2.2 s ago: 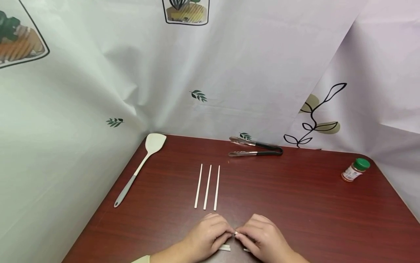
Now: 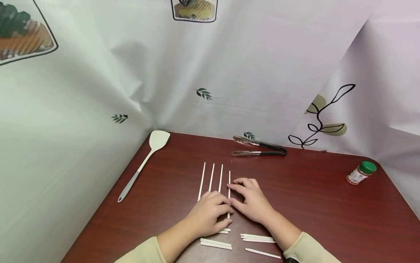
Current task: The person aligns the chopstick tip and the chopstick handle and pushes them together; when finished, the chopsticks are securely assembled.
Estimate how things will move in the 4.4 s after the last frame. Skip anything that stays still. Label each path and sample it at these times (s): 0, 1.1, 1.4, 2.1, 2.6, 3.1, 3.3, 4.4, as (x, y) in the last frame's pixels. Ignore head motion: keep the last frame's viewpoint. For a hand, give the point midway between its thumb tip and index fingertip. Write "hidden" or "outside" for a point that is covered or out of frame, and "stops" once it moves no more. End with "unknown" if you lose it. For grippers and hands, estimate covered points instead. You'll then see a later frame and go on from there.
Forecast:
left hand: (230, 219) (229, 218) (230, 221) (231, 241) (226, 241) (225, 240) (226, 240) (226, 235)
right hand: (227, 195) (231, 202) (236, 212) (243, 247) (243, 248) (244, 248) (246, 247) (247, 238)

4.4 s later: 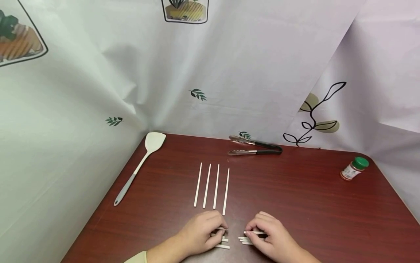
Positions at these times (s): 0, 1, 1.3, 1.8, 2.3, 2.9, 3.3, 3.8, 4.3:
white chopstick tip: (256, 232) (244, 240) (244, 242) (245, 242) (246, 242) (248, 235) (259, 208) (250, 189) (238, 186)
white chopstick handle: (220, 229) (229, 239) (230, 240) (230, 241) (233, 240) (235, 235) (239, 220) (242, 215) (235, 213)
left hand: (223, 234) (229, 243) (230, 245) (229, 247) (232, 248) (234, 240) (234, 233) (240, 230) (235, 222)
right hand: (244, 236) (234, 245) (234, 247) (234, 247) (234, 247) (240, 237) (259, 203) (249, 183) (234, 184)

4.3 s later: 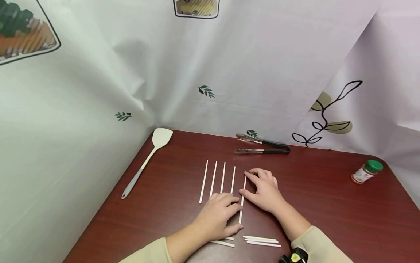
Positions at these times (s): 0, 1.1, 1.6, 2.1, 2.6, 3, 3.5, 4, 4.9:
white chopstick tip: (244, 186) (242, 178) stops
white chopstick handle: (241, 212) (240, 202) stops
white chopstick tip: (261, 237) (261, 237) (261, 237) (261, 237) (261, 237) (261, 237) (261, 237) (253, 238) (259, 222)
white chopstick handle: hidden hidden hidden hidden hidden (223, 233) (222, 229) (222, 227) (223, 221)
left hand: (240, 221) (238, 212) (239, 211) (238, 220) (232, 236) (226, 239) (226, 236) (225, 234) (225, 226)
right hand: (240, 183) (239, 186) (240, 185) (243, 196) (247, 227) (249, 229) (244, 228) (242, 242) (248, 225)

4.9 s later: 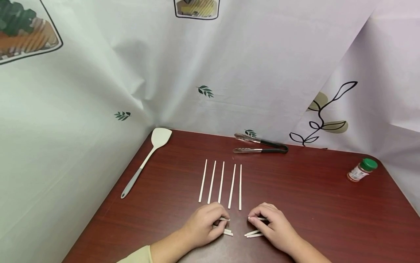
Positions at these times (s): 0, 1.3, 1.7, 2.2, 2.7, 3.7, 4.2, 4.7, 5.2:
white chopstick tip: (259, 218) (249, 224) (250, 228) (246, 227) (247, 229) (250, 227) (265, 197) (260, 182) (256, 178)
white chopstick handle: (222, 219) (233, 224) (236, 229) (236, 228) (236, 229) (237, 228) (247, 217) (252, 206) (255, 204)
left hand: (225, 224) (234, 230) (238, 234) (237, 233) (237, 235) (237, 234) (241, 230) (249, 225) (255, 216)
right hand: (247, 223) (239, 230) (240, 233) (239, 233) (239, 235) (241, 230) (261, 196) (259, 178) (251, 174)

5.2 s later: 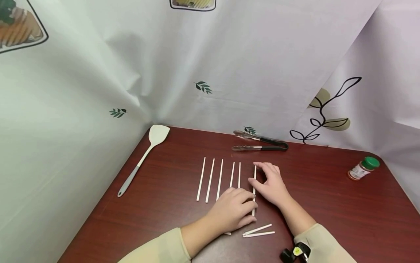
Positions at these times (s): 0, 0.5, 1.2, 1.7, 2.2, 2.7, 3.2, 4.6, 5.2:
white chopstick tip: (258, 229) (258, 229) (258, 229) (258, 229) (258, 229) (256, 234) (258, 236) (256, 230) (251, 235)
left hand: (254, 216) (251, 213) (250, 211) (236, 220) (226, 238) (225, 237) (225, 236) (231, 233) (231, 236)
right hand: (250, 173) (246, 175) (249, 177) (253, 194) (247, 234) (246, 242) (248, 243) (245, 233) (241, 239)

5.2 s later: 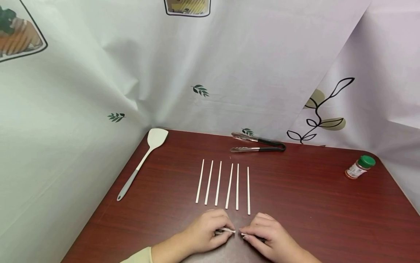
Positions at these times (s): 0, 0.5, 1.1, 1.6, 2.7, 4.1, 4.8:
white chopstick tip: (249, 235) (245, 237) (243, 236) (242, 236) (242, 236) (253, 230) (263, 215)
white chopstick handle: (226, 229) (229, 232) (234, 235) (234, 235) (235, 235) (239, 230) (245, 230)
left hand: (230, 237) (232, 239) (234, 241) (233, 241) (234, 241) (238, 237) (239, 248)
right hand: (239, 239) (238, 241) (238, 241) (238, 240) (237, 241) (243, 234) (255, 211)

